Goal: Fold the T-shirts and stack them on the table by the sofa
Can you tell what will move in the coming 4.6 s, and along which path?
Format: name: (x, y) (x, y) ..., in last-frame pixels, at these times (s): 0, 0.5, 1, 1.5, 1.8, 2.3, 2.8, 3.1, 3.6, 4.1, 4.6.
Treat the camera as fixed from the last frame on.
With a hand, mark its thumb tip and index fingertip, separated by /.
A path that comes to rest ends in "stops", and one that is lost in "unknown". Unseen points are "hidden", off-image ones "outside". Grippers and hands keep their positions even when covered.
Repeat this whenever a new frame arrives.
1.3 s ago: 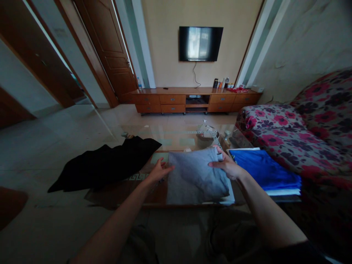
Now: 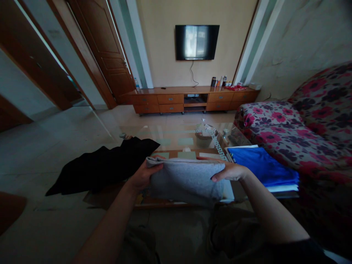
grey T-shirt: (186, 180) (181, 168) (185, 165) (184, 165) (185, 165) (188, 169) (191, 172) stops
left hand: (163, 165)/(163, 161) (160, 151)/(159, 148) (161, 184)/(166, 182) (187, 187)/(190, 172) (188, 188)/(192, 171) (192, 193)/(198, 181) (193, 189)/(195, 174) (193, 186)/(195, 174) (187, 169)/(187, 157) (175, 165)/(171, 156) (182, 182)/(182, 170)
right hand: (217, 181)/(203, 165) (207, 158)/(205, 152) (215, 183)/(206, 177) (199, 167)/(203, 171) (199, 168)/(204, 173) (208, 184)/(217, 186) (206, 158)/(207, 159) (209, 157)/(212, 151) (180, 165)/(182, 155) (197, 160)/(201, 153) (198, 172)/(199, 162)

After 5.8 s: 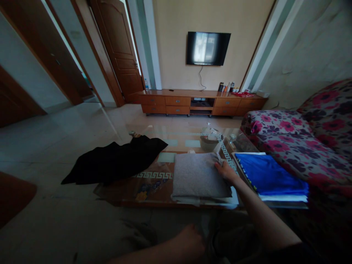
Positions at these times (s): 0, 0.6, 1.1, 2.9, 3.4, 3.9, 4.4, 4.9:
grey T-shirt: (201, 177) (230, 163) (272, 154) hidden (277, 176) stops
black T-shirt with patterned band and chest pocket: (125, 158) (125, 158) (125, 158) (125, 158) (125, 158) (129, 156) (139, 154) (187, 198)
left hand: (201, 260)/(196, 254) (200, 262)/(194, 253) outside/(194, 250) (197, 263)/(193, 248) (196, 190)/(198, 191) (131, 165)/(126, 155) (134, 148)/(137, 138) (191, 162)/(195, 159)
right hand: (216, 164)/(221, 166) (232, 141)/(238, 139) (273, 129)/(281, 124) unknown

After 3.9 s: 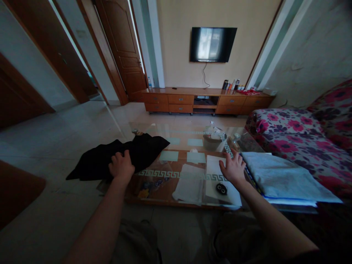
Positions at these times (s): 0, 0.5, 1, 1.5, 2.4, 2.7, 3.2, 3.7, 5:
black T-shirt with patterned band and chest pocket: (131, 154) (142, 152) (190, 198) (206, 186) (199, 187) (194, 187) (190, 182) (192, 188) (201, 205)
left hand: (132, 163)/(128, 153) (134, 146)/(137, 136) (192, 161)/(196, 159) (188, 161)/(191, 161) (190, 166)/(190, 170) (179, 158)/(179, 157) (168, 151)/(168, 149) (171, 162)/(170, 159) (93, 143)/(109, 136)
right hand: (223, 161)/(226, 155) (221, 165)/(222, 159) (205, 188)/(204, 189) unknown

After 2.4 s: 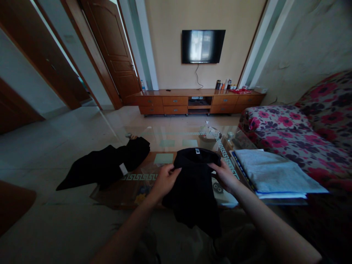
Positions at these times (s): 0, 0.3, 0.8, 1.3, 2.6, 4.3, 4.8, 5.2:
black T-shirt with patterned band and chest pocket: (193, 188) (188, 189) (183, 184) (185, 190) outside outside (188, 225) (190, 222)
left hand: (182, 168)/(182, 171) (170, 161)/(171, 159) (159, 155)/(159, 152) (163, 166)/(162, 162) (69, 153)/(89, 145) (74, 141)/(82, 147) (71, 138)/(82, 148) (78, 150)/(93, 146)
right hand: (209, 164)/(209, 159) (212, 164)/(211, 164) (229, 151)/(227, 155) (221, 175)/(221, 170) outside outside unknown

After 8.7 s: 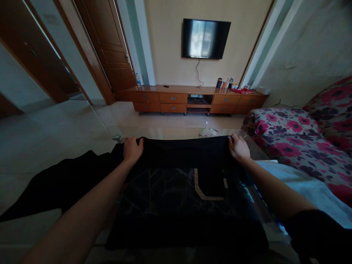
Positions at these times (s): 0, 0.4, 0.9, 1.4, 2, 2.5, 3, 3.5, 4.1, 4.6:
left hand: (142, 140)/(140, 141) (150, 147)/(147, 148) (168, 152)/(168, 149) (167, 151)/(166, 145) (153, 169)/(152, 162) (116, 182)/(101, 181) (116, 175)/(108, 167) (133, 184)/(143, 161) (150, 192)/(154, 176) (130, 189)/(133, 182)
right hand: (229, 138)/(230, 140) (219, 148)/(221, 149) (203, 152)/(201, 149) (202, 150)/(203, 146) (208, 167)/(210, 160) (211, 196)/(214, 184) stops

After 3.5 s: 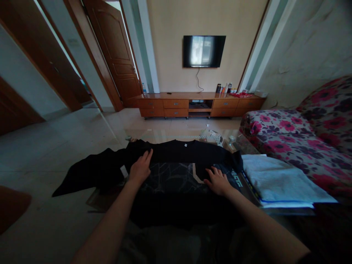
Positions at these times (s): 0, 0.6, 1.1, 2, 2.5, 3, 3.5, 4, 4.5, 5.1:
black T-shirt with patterned band and chest pocket: (183, 180) (183, 181) (183, 181) (183, 181) (184, 180) (185, 179) (186, 182) (185, 187) stops
left hand: (146, 168)/(153, 152) (158, 176)/(161, 165) (143, 174)/(145, 169) (151, 166)/(154, 163) (162, 158)/(156, 151) (164, 156)/(159, 149) (167, 164)/(167, 158) (165, 173)/(164, 163) stops

